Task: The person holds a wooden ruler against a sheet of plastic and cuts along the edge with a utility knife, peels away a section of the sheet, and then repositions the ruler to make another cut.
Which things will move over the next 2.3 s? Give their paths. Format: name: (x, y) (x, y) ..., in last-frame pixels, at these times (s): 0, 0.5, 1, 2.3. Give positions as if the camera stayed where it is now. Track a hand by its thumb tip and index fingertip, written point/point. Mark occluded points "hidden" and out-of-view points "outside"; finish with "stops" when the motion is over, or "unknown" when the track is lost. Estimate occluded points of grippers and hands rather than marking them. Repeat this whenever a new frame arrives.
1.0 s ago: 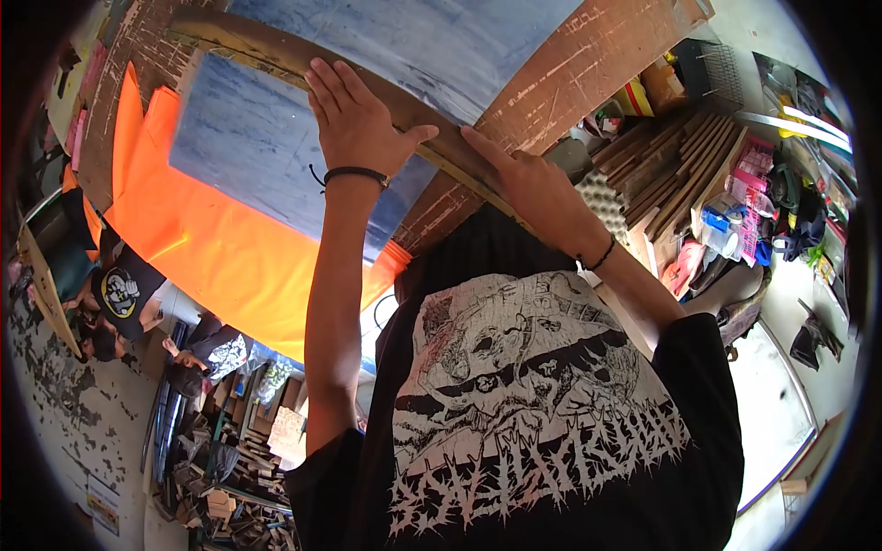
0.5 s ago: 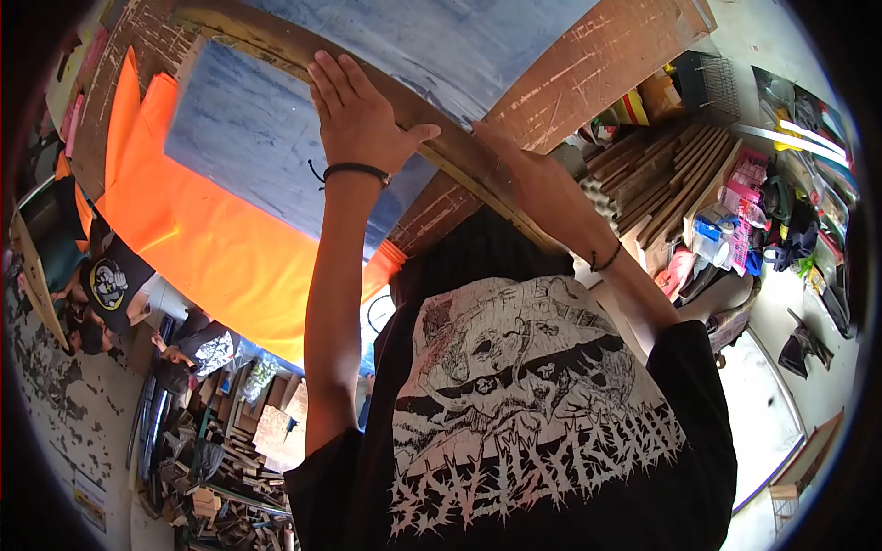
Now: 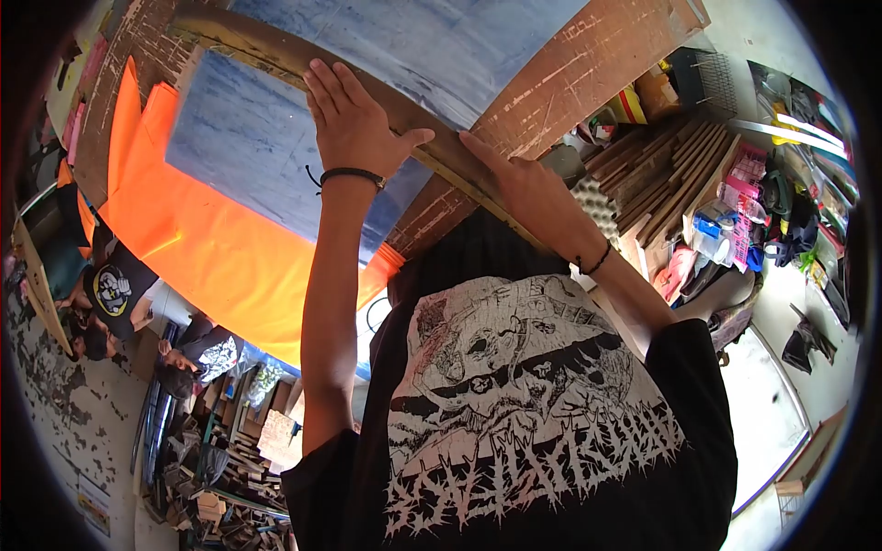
utility knife: (469, 136) (441, 104) (469, 136) (422, 96)
right hand: (503, 177)/(474, 132) (474, 146)/(442, 101) (502, 183)/(478, 133) (454, 135)/(429, 88)

